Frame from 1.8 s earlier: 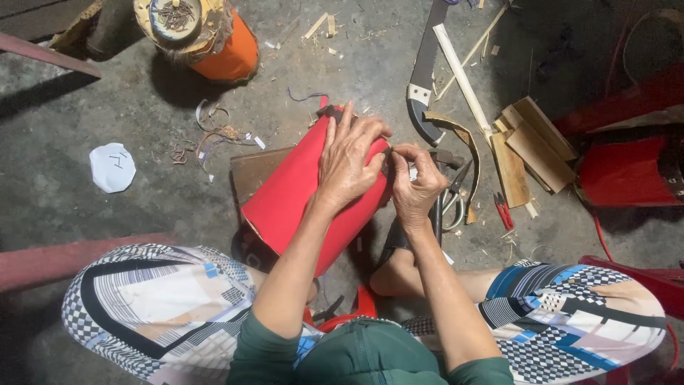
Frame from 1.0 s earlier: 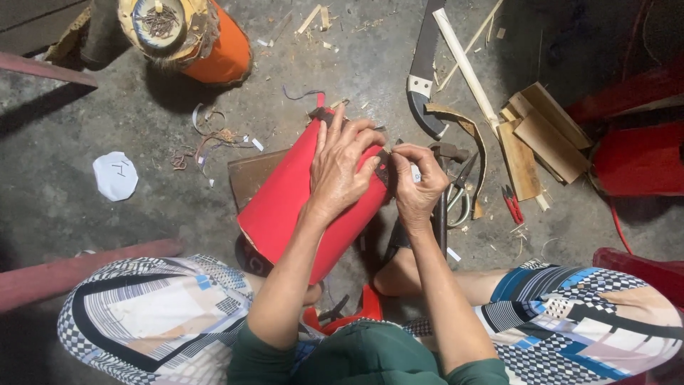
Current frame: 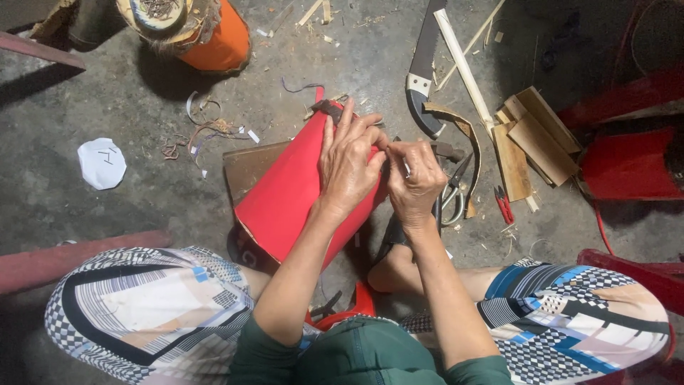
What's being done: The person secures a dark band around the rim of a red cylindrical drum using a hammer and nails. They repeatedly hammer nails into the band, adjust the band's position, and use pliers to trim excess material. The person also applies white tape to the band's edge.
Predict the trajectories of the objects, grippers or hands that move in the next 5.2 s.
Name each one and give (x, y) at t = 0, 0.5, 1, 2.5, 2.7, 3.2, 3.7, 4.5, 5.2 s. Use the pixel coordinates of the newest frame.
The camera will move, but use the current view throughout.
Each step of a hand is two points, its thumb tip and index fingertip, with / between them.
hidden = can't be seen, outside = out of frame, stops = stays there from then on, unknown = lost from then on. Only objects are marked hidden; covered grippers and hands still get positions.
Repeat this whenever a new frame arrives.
left hand: (383, 158)/(384, 152) (384, 153)/(386, 147) (385, 153)/(382, 143) (379, 153)/(387, 143) (378, 150)/(384, 135) (382, 151)/(386, 135) (383, 150)/(384, 143) (383, 150)/(384, 141) (381, 144)/(382, 142)
right hand: (387, 145)/(387, 148) (389, 151)/(388, 150) (391, 151)/(391, 151) (389, 139)/(397, 147) (398, 143)/(391, 135) (395, 147)/(392, 141) (392, 144)/(394, 144) (391, 146)/(395, 155) (459, 134)/(460, 128)

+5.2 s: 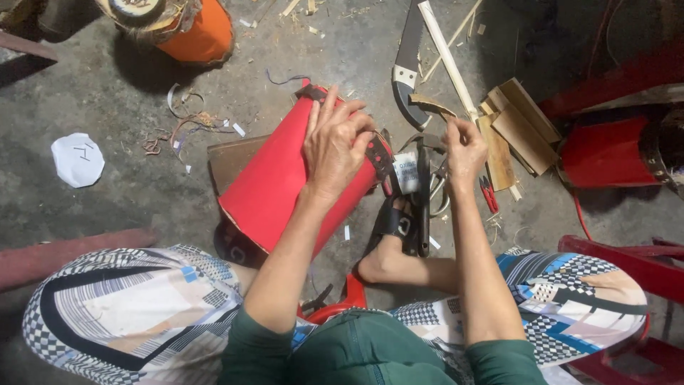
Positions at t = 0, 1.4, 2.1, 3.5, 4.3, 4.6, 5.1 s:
left hand: (372, 136)/(373, 134) (358, 123)/(358, 121) (355, 117)/(356, 113) (353, 119)/(353, 121) stops
right hand: (448, 125)/(448, 120) (371, 159)/(380, 137) (371, 158)/(377, 130) (371, 157)/(375, 127) (369, 156)/(373, 127) (373, 154)/(379, 125) (423, 177)/(439, 154)

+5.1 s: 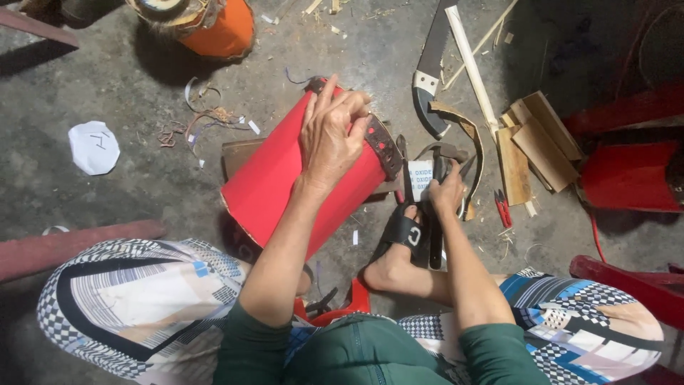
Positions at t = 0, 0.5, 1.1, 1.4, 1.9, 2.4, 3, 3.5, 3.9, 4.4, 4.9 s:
claw hammer with dark handle: (438, 188) (462, 150) (436, 142) (444, 141) (432, 143) (440, 145) (441, 147) (430, 141) (428, 141) (433, 142) (442, 145)
left hand: (367, 120)/(365, 124) (369, 122)/(365, 124) (368, 121)/(368, 122) (368, 121)/(368, 120) (370, 119)/(370, 120) (369, 121)/(368, 121) (366, 120)/(367, 119) (365, 121)/(367, 109) (366, 119)/(365, 114) stops
right hand: (434, 182)/(452, 161) (462, 134)/(464, 119) (423, 136)/(422, 115) (429, 131)/(430, 114) (414, 131)/(412, 124) (423, 135)/(420, 126) (425, 136)/(431, 100) (416, 138)/(425, 111) (413, 136)/(422, 112) (413, 138)/(420, 110) (424, 132)/(419, 124)

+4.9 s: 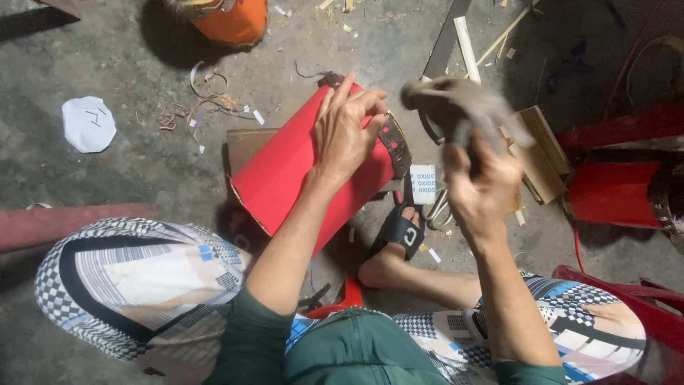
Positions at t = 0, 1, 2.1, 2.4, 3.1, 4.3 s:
claw hammer with dark handle: (468, 150) (471, 149) (451, 145) (439, 149) (462, 147) (465, 144)
right hand: (448, 136)/(443, 128) (446, 138)/(447, 124) (437, 140)/(442, 114) (418, 139)/(422, 136) (450, 138)/(461, 114) (448, 135)/(456, 107)

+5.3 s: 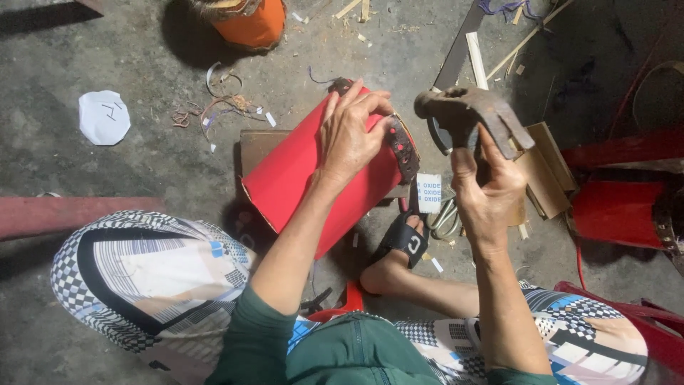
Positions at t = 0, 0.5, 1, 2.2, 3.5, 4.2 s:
claw hammer with dark handle: (476, 155) (454, 151) (452, 153) (488, 143) (459, 172) (419, 175)
left hand: (390, 123)/(391, 115) (391, 123)/(395, 117) (389, 123)/(394, 118) (388, 122)/(390, 118) (377, 113)/(386, 107) (366, 109)/(376, 101)
right hand: (462, 145)/(474, 118) (437, 147)/(440, 126) (438, 151)/(441, 139) (478, 142)/(504, 100) (439, 154)/(452, 150) (395, 151)/(402, 160)

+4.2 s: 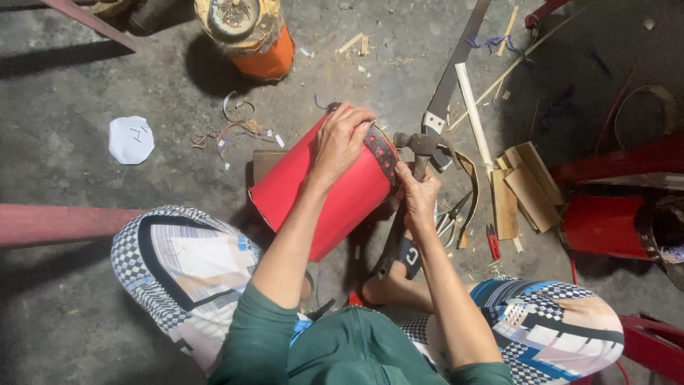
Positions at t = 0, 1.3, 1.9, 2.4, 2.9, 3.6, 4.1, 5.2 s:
claw hammer with dark handle: (416, 182) (414, 189) (429, 167) (421, 137) (418, 141) (442, 123) (437, 180) (410, 224)
left hand: (369, 125)/(377, 118) (373, 140)/(369, 113) stops
right hand: (394, 161)/(400, 169) (396, 160)/(401, 179) (425, 145)/(435, 128) (405, 130)/(406, 117) (408, 129)/(413, 107) (428, 121)/(438, 89) (430, 155)/(439, 150) (429, 156)/(436, 145)

